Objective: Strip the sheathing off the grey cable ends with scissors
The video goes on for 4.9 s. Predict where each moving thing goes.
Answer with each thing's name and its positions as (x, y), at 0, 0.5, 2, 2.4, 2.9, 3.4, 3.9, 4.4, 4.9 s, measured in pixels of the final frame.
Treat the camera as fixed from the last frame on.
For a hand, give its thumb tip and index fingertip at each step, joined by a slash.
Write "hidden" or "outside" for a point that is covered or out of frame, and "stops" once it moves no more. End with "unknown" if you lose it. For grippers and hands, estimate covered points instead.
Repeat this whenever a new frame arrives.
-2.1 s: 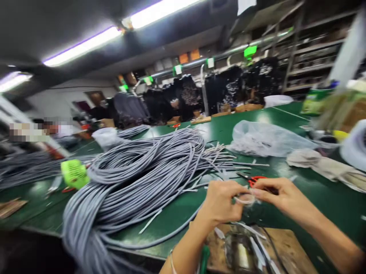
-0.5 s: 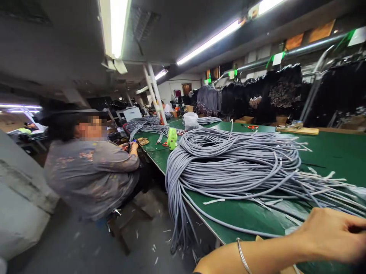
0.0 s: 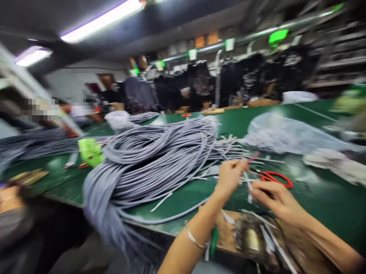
red-handled scissors: (271, 178) (269, 178) (262, 180) (262, 178) (263, 175) (263, 173) (304, 170) (269, 161) (277, 168)
grey cable: (242, 165) (235, 162) (238, 162) (239, 160) (239, 160) (240, 161) (239, 161) (244, 167) (245, 169)
left hand: (244, 159)/(247, 172) (244, 162)/(244, 160) (244, 160)/(245, 160) (245, 159)/(246, 163) (246, 159)/(247, 159) (249, 162)/(250, 161) (247, 160)/(249, 162) (252, 167)/(251, 163) (249, 158)/(250, 168)

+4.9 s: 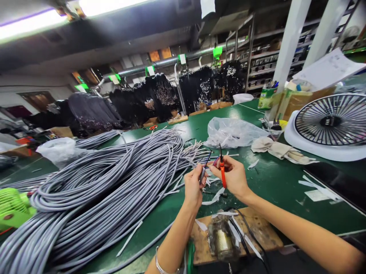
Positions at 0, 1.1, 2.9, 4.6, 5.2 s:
red-handled scissors: (222, 167) (230, 166) (239, 172) stops
grey cable: hidden hidden hidden (223, 192) (169, 184)
left hand: (203, 163)/(208, 171) (205, 170)/(204, 167) outside (222, 192)/(229, 190) (171, 190)/(178, 181)
right hand: (210, 167)/(217, 169) (217, 168)/(225, 168) (225, 192)/(222, 193) (233, 188)/(235, 190) unknown

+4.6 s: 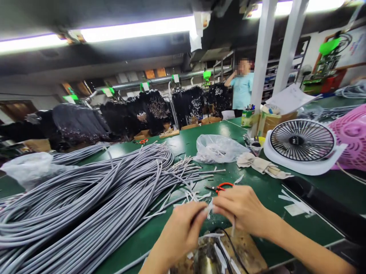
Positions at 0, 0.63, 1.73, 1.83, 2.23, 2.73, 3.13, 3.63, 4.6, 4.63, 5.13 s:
grey cable: (206, 211) (152, 206) (197, 196) (197, 195) (188, 191) (190, 193) (192, 195) (189, 192) (193, 195) stops
left hand: (206, 212)/(213, 209) (153, 212)/(162, 202) (199, 198)/(203, 193) (197, 196)/(200, 191) (189, 195)/(191, 184) (192, 196)/(194, 185) (194, 197)/(195, 188) (193, 192)/(193, 189) (195, 197)/(196, 191) (195, 197)/(196, 192) (195, 197)/(196, 196)

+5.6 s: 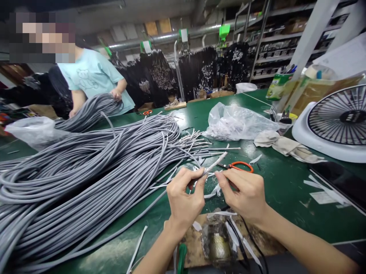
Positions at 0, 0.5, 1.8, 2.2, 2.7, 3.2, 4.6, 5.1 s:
left hand: (204, 177)/(206, 173) (204, 177)/(207, 173) (206, 180)/(208, 170) (208, 179)/(210, 171) (208, 180)/(210, 171) (209, 180)/(211, 172) (211, 182)/(211, 180) (205, 180)/(206, 177)
right hand: (218, 175)/(221, 185) (219, 176)/(221, 186) (220, 174)/(221, 186) (219, 173)/(231, 191) (216, 175)/(230, 192) (215, 173)/(228, 190) (217, 180)/(219, 194) (221, 177)/(222, 186)

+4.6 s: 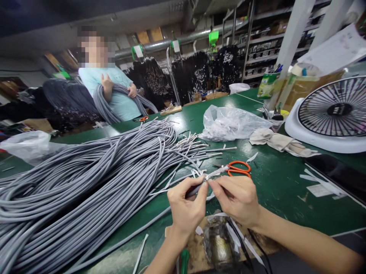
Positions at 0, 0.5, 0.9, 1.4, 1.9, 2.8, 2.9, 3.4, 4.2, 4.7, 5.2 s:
grey cable: (204, 180) (200, 175) (202, 177) (205, 180) (205, 178) (198, 177) (198, 175) (205, 173) (195, 175) (203, 179) (199, 176)
left hand: (207, 183)/(207, 181) (201, 182)/(202, 179) (203, 184)/(205, 179) (203, 185)/(208, 179) (205, 183)/(209, 174) (201, 177)/(208, 174) (198, 176)/(205, 172) (207, 176)/(210, 173) (194, 181)/(199, 172) (202, 184)/(208, 175) (202, 178)/(204, 177)
right hand: (212, 182)/(216, 195) (216, 178)/(219, 187) (214, 177)/(220, 190) (213, 183)/(215, 195) (211, 179)/(217, 193) (205, 175)/(213, 189) (203, 179)/(209, 190) (214, 167)/(218, 175) (215, 178)/(224, 192) (212, 185)/(214, 196) (217, 165)/(225, 176)

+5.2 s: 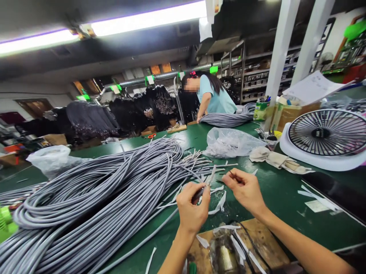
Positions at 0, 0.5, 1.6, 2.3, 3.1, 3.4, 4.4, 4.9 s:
grey cable: (206, 186) (212, 186) (214, 187) (209, 178) (209, 184) (209, 184) (207, 182) (213, 185)
left hand: (208, 188)/(210, 187) (212, 187)/(210, 187) (215, 188)/(217, 197) (202, 188)/(203, 194) (210, 189)/(211, 182) (208, 189)/(209, 182) (208, 184)/(208, 181) (213, 191)/(215, 184)
right hand: (221, 177)/(228, 187) (218, 179)/(218, 183) (218, 178)/(221, 184) (225, 166)/(228, 178) (221, 183)/(219, 185) (221, 183)/(220, 186) (219, 184)/(216, 188) (217, 184)/(220, 195)

